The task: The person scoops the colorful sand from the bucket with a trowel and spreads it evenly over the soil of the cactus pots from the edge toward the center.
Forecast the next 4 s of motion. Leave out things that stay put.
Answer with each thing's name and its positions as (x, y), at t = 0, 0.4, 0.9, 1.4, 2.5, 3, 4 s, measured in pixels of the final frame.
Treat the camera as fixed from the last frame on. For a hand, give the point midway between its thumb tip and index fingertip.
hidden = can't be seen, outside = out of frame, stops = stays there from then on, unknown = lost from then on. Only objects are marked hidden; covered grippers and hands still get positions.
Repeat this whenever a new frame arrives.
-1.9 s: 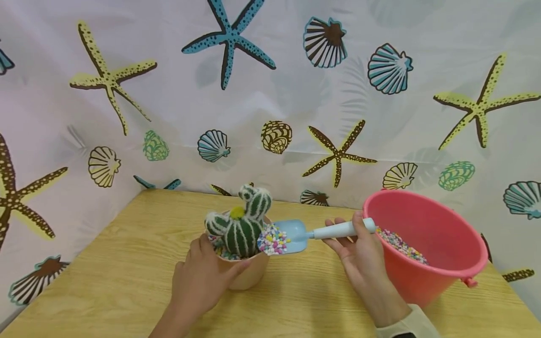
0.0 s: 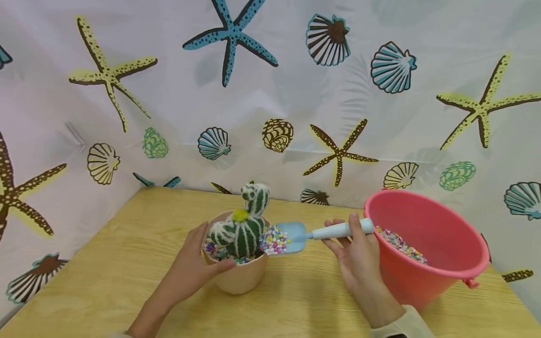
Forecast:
light blue trowel: (311, 235) (310, 229) (303, 220) (292, 212) (303, 206) (369, 189) (440, 229)
right hand: (329, 210) (325, 202) (309, 192) (282, 187) (298, 179) (367, 164) (428, 199)

